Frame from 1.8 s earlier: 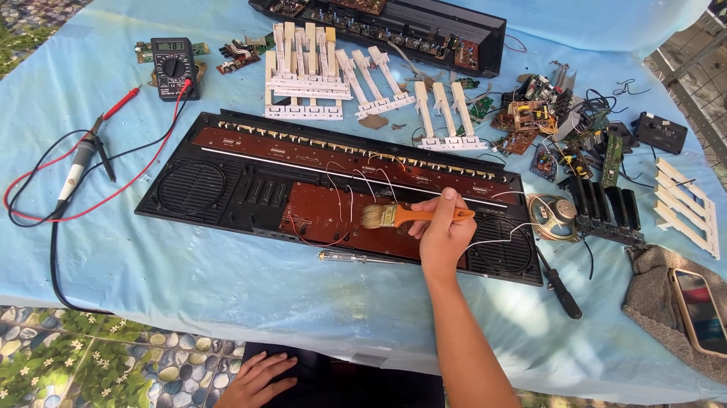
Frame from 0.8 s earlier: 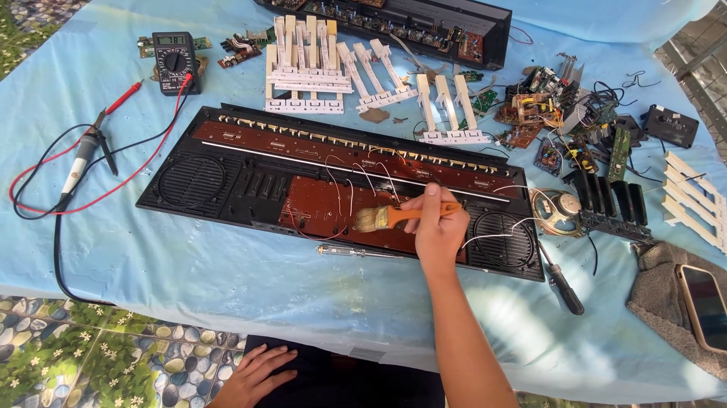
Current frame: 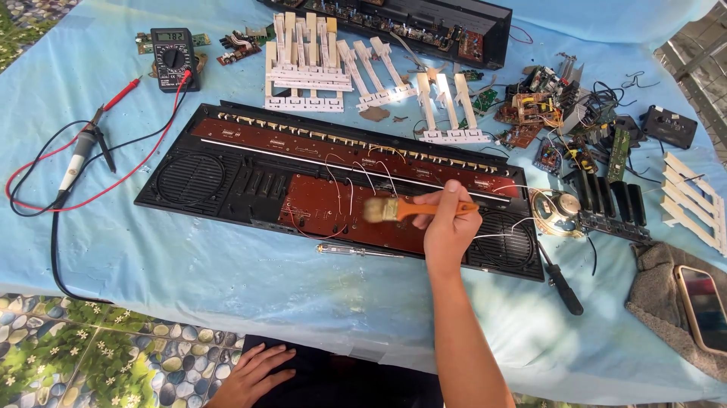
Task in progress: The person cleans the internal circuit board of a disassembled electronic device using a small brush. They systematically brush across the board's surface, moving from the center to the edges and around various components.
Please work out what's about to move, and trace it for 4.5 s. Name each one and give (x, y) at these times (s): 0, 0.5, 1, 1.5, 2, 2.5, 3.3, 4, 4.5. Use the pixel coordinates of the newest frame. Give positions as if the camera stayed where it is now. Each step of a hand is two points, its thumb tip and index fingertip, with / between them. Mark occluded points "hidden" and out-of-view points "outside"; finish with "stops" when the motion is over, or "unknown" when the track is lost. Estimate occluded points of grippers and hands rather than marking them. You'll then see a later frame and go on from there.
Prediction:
small paintbrush with orange handle: (416, 209) (452, 224) (464, 206) (391, 189) (384, 206) (316, 159) (300, 158) (283, 167) (284, 168)
left hand: outside/(298, 373) outside/(298, 371) (279, 407)/(292, 370) (281, 381)/(293, 366) (280, 385)/(292, 367) (281, 389)/(291, 368) (281, 384)/(290, 367) stops
right hand: (454, 185)/(424, 202) (472, 192)/(445, 221) (452, 186)/(468, 215) (391, 179)/(388, 191) (386, 177)/(390, 203) (319, 159)/(318, 149) (286, 144)/(291, 153) (278, 175)/(285, 175) (275, 161)/(278, 166)

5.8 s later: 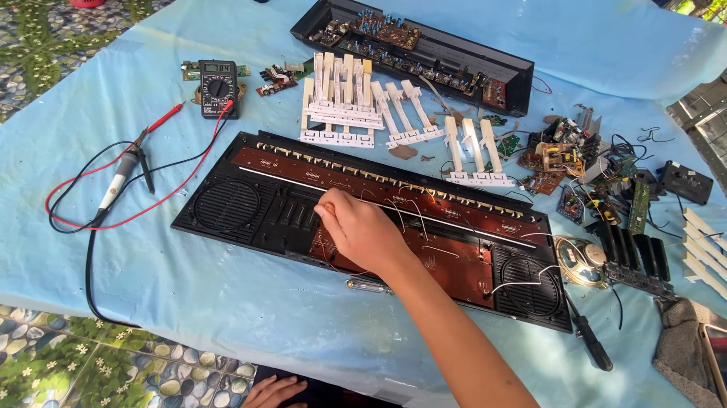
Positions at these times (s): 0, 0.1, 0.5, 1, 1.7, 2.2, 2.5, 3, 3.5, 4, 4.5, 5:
small paintbrush with orange handle: (326, 209) (325, 213) (347, 218) (355, 211) (362, 214) (349, 231) (349, 215) (318, 229) (350, 217) (354, 223) (353, 209) (333, 204)
left hand: (303, 403)/(311, 387) (303, 402)/(310, 387) (300, 407)/(312, 402) outside/(310, 405) outside/(310, 406) stops
right hand: (321, 211)/(327, 214) (330, 197)/(326, 202) (343, 202)/(344, 211) (357, 193)/(355, 201) (351, 204)/(357, 215) (345, 201)/(351, 215) (352, 193)/(350, 202) (315, 210)/(316, 219) (349, 196)/(347, 202) (352, 197)/(350, 207) (344, 201)/(343, 209) (333, 199)/(325, 198)

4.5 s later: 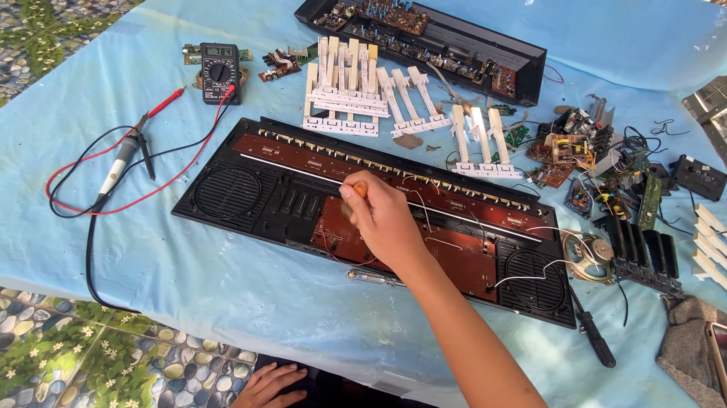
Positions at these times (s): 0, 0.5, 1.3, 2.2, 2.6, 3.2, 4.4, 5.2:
small paintbrush with orange handle: (354, 199) (335, 193) (396, 174) (560, 170) (588, 165) (577, 171) (549, 175) (600, 177)
left hand: (297, 405)/(308, 394) (296, 404)/(306, 394) (446, 330)/(437, 325) (434, 315)/(410, 312) (426, 316)/(400, 313) (430, 312)/(404, 310) stops
right hand: (346, 190)/(345, 199) (335, 189)/(327, 187) (416, 188)/(401, 186) (579, 138)/(562, 159) (600, 138)/(588, 156) (601, 138)/(586, 153) (566, 142)/(552, 160) (633, 133)/(609, 161)

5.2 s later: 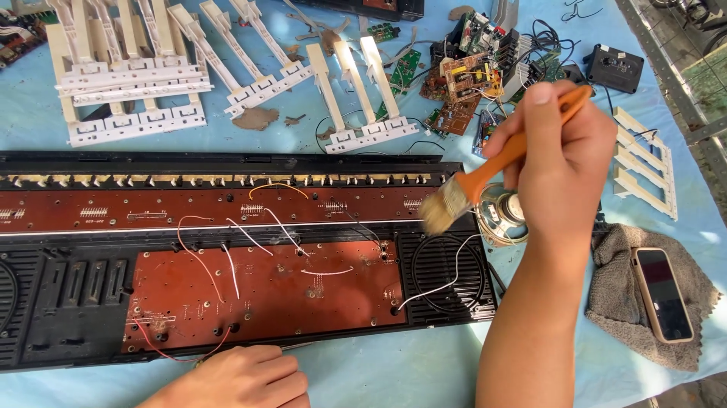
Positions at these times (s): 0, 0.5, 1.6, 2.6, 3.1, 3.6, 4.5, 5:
small paintbrush with orange handle: (494, 165) (416, 204) (400, 222) (358, 249) (336, 249) (349, 242) (300, 216) (315, 222)
left hand: (315, 394)/(279, 399) (316, 397)/(278, 403) (321, 404)/(280, 406) outside outside outside (316, 402)/(287, 404) (318, 401)/(287, 401)
right hand: (532, 88)/(503, 135) (402, 195)/(391, 204) (392, 220)/(387, 238) (337, 252)/(379, 274) (323, 260)/(365, 279) (334, 253)/(342, 266) (297, 229)/(287, 223) (305, 233)/(296, 228)

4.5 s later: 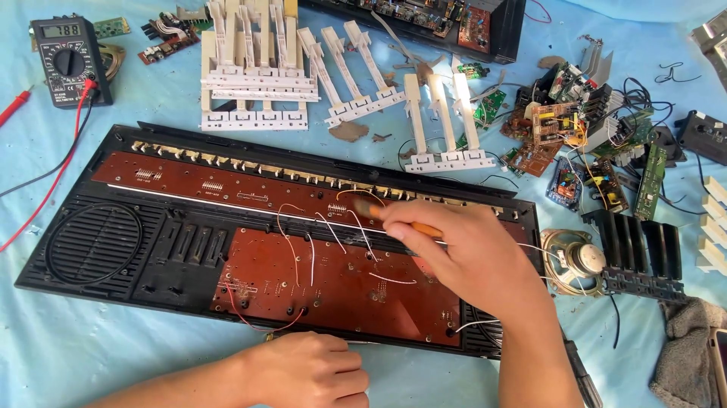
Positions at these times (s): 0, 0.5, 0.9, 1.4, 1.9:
small paintbrush with orange handle: (400, 220) (415, 228) (411, 240) (369, 216) (348, 221)
left hand: (372, 397)/(342, 393) (372, 397)/(342, 390) (373, 394)/(341, 388) (363, 384)/(349, 380) (363, 381)/(350, 377)
right hand: (398, 231)/(385, 224) (408, 235)/(393, 230) (407, 246)/(396, 244) (380, 226)/(365, 219) (353, 236)/(343, 226)

